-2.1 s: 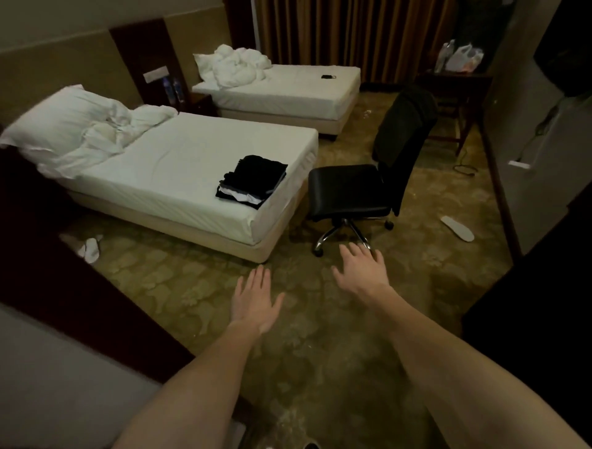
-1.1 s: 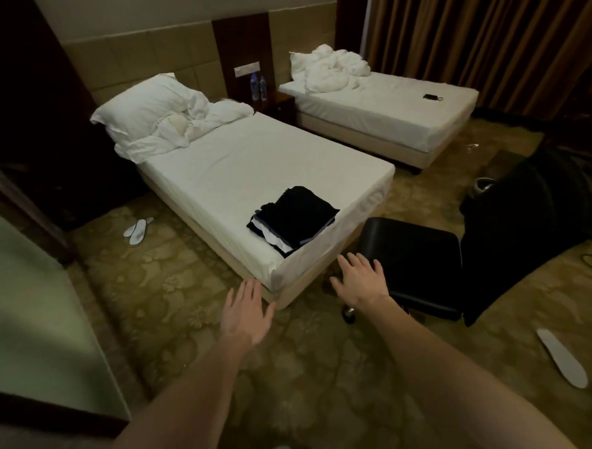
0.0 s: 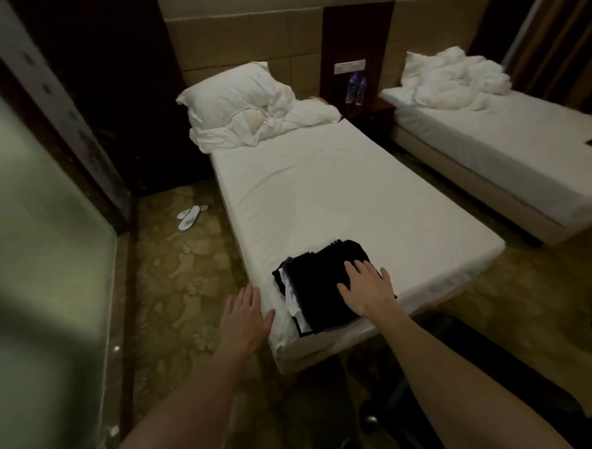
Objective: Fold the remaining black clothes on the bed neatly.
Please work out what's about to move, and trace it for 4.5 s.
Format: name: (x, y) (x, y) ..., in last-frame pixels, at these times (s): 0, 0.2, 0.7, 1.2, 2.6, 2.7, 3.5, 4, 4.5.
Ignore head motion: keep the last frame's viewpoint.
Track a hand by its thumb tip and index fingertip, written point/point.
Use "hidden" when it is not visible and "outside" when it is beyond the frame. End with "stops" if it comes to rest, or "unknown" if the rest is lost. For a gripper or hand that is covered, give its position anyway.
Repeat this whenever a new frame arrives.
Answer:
left hand: (272, 304)/(255, 282) (286, 293)/(267, 274) (291, 272)/(273, 258) (295, 262)/(278, 251) (314, 270)/(300, 289) (317, 277)/(300, 296) (326, 271)/(307, 285) (328, 282)/(314, 285) (317, 275)/(309, 284)
right hand: (339, 280)/(347, 258) (346, 264)/(350, 243) (346, 247)/(350, 230) (345, 244)/(350, 229) (349, 267)/(357, 263) (348, 268)/(354, 263) (341, 270)/(348, 267) (338, 274)/(341, 262) (346, 272)/(349, 268)

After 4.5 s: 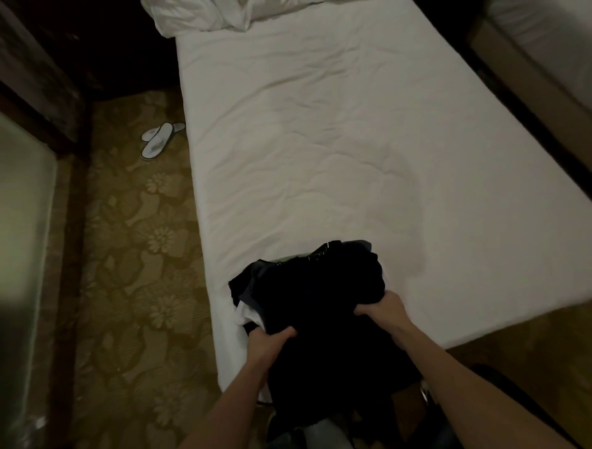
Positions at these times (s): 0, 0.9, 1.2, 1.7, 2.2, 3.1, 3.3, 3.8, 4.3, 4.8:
left hand: (297, 331)/(285, 324) (293, 336)/(277, 318) (299, 341)/(284, 331) (308, 327)/(263, 323) (303, 325)/(270, 315) (309, 340)/(286, 332) (305, 342)/(294, 331) (291, 339)/(285, 344) (331, 328)/(311, 328) (315, 342)/(298, 341)
right hand: (356, 313)/(363, 303) (374, 293)/(365, 281) (370, 315)/(371, 299) (361, 339)/(355, 314) (358, 321)/(361, 289) (361, 333)/(356, 296) (356, 327)/(357, 297) (357, 332)/(362, 294) (366, 314)/(364, 286) (366, 323)/(364, 287)

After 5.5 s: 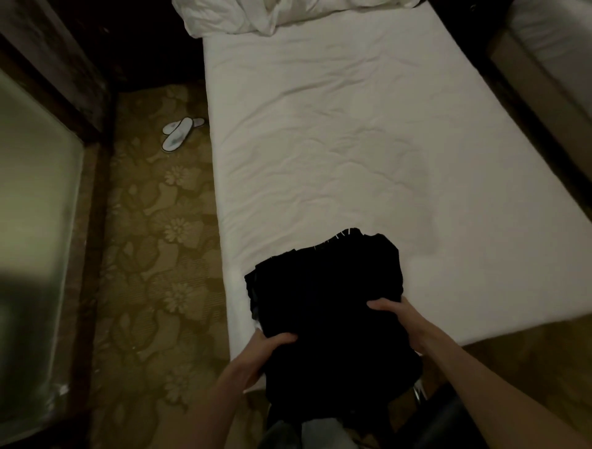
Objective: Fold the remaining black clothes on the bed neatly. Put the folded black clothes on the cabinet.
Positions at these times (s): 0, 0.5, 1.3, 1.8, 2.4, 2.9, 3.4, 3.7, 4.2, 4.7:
stack of folded black clothes: (333, 322) (311, 332) (139, 386) outside hidden hidden hidden hidden hidden hidden
left hand: (301, 342)/(291, 322) (263, 354)/(262, 328) outside/(61, 412) outside unknown
right hand: (370, 308)/(362, 290) (356, 312)/(348, 292) (181, 324)/(185, 314) outside unknown

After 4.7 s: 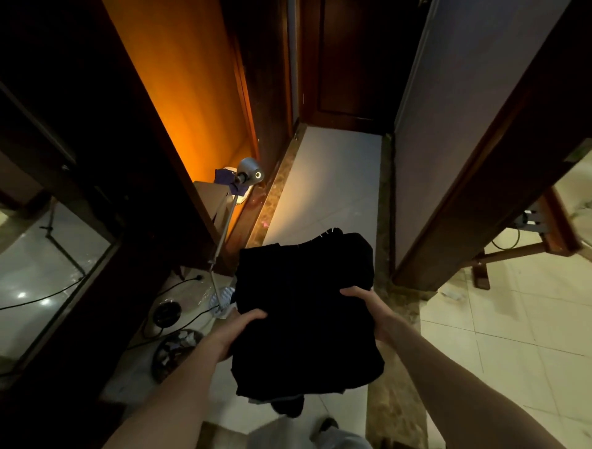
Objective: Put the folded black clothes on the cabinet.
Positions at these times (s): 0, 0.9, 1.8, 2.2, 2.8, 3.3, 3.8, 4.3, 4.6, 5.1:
stack of folded black clothes: (306, 316) (312, 196) (316, 132) (294, 109) (271, 93) (257, 89) (240, 108) (226, 115) (223, 123) (227, 157)
left hand: (273, 312)/(265, 307) (289, 181)/(282, 184) (298, 122)/(288, 136) (279, 95)/(272, 114) (263, 83)/(249, 106) (252, 80)/(245, 102) (233, 113)/(235, 112) (222, 115)/(224, 122) (219, 125)/(221, 133) (223, 163)/(222, 164)
right hand: (343, 295)/(338, 293) (337, 176)/(333, 181) (333, 104)/(328, 118) (307, 82)/(302, 99) (278, 64)/(271, 83) (259, 57)/(252, 81) (238, 80)/(237, 97) (226, 94)/(225, 105) (222, 104)/(221, 111) (227, 139)/(225, 143)

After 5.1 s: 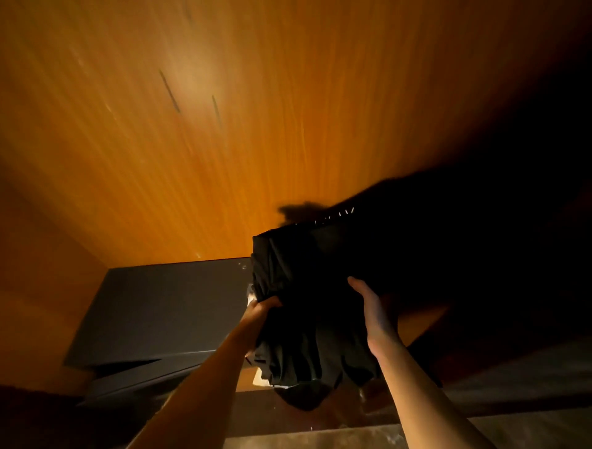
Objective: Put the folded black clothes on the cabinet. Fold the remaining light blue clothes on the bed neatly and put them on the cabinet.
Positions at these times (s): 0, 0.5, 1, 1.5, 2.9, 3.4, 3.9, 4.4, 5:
stack of folded black clothes: (316, 298) (316, 344) (312, 369) stops
left hand: (282, 305)/(282, 302) (280, 325)/(274, 309) (291, 321)/(266, 305) (296, 320)/(285, 294) (309, 331)/(296, 299) (304, 325)/(286, 295) (216, 307)/(169, 248) unknown
right hand: (351, 276)/(359, 268) (336, 301)/(338, 300) (333, 312)/(345, 290) (321, 319)/(334, 293) (317, 319)/(324, 297) (323, 318)/(336, 290) (279, 213)/(322, 152) unknown

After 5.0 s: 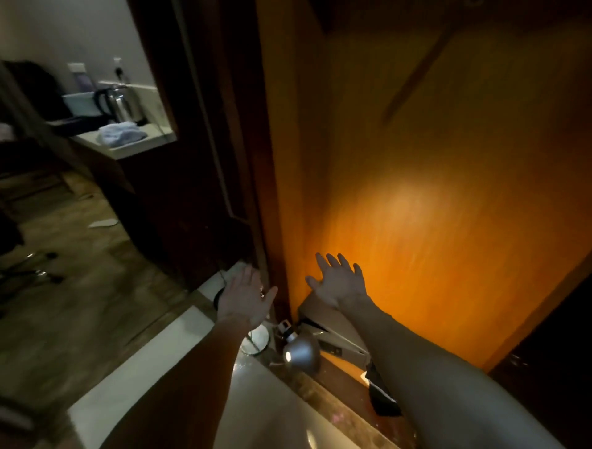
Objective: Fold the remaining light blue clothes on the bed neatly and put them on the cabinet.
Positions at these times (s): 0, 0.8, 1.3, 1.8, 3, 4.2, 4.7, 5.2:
left hand: (275, 284)/(256, 265) (62, 359)/(32, 351) outside outside outside outside outside outside
right hand: (308, 274)/(319, 251) (102, 310)/(115, 284) (34, 311)/(45, 287) (2, 302)/(2, 286) outside outside outside outside

